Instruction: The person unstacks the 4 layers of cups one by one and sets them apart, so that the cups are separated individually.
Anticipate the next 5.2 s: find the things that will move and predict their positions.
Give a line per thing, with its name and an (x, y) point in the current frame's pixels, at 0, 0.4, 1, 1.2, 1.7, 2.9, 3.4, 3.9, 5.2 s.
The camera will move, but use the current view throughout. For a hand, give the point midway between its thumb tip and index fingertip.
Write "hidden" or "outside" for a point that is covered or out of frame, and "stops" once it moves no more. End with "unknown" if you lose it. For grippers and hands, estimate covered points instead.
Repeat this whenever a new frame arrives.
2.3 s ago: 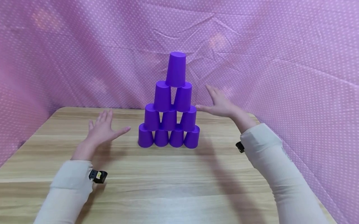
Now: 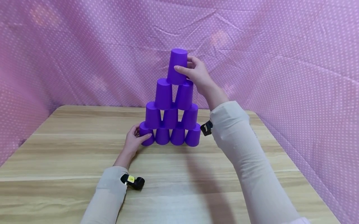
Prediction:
purple plastic cup: (178, 67) (180, 65) (201, 62) (209, 65) (220, 81) (221, 111) (223, 115) (223, 116) (228, 119)
right hand: (175, 64) (178, 62) (200, 59) (207, 62) (219, 79) (221, 109) (222, 113) (224, 114) (228, 117)

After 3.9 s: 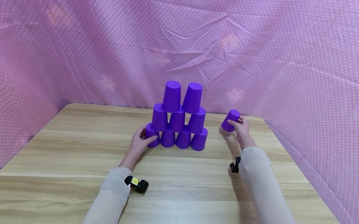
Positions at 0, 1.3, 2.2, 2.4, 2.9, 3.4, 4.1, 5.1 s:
purple plastic cup: (231, 121) (236, 123) (234, 123) (240, 126) stops
right hand: (231, 119) (236, 121) (237, 117) (239, 114) (241, 106) (239, 98) (229, 96) (198, 95)

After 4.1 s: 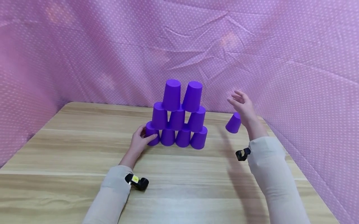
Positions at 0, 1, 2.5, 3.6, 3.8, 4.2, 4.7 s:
purple plastic cup: (192, 96) (192, 96) (203, 95) (230, 114) (233, 119) (239, 127) (246, 131)
right hand: (228, 95) (197, 93) (201, 91) (228, 111) (232, 115) (237, 123) (244, 126)

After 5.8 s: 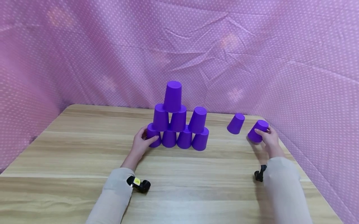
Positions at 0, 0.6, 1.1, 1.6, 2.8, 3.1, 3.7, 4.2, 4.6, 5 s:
right hand: (256, 126) (257, 125) (255, 124) (253, 124) (262, 116) (264, 110) (258, 97) (240, 93) (226, 92) (213, 91)

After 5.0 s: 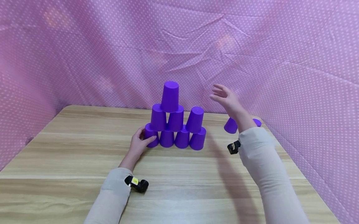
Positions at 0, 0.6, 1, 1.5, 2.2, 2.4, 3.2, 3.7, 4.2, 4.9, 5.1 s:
purple plastic cup: (170, 96) (170, 96) (170, 96) (170, 96) (170, 96) (170, 97) (179, 92) (198, 89) (220, 92) (234, 105) (236, 110)
right hand: (210, 91) (195, 90) (184, 90) (173, 92) (168, 91) (168, 91) (178, 87) (197, 85) (218, 87) (234, 101) (235, 106)

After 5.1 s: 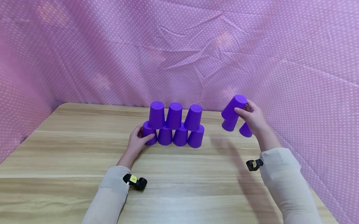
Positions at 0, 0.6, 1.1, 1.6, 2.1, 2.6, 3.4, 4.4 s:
purple plastic cup: (234, 108) (238, 122) (247, 129) (258, 134) (267, 135) (271, 136) (270, 137) hidden
right hand: (234, 104) (236, 118) (246, 125) (259, 129) (268, 130) stops

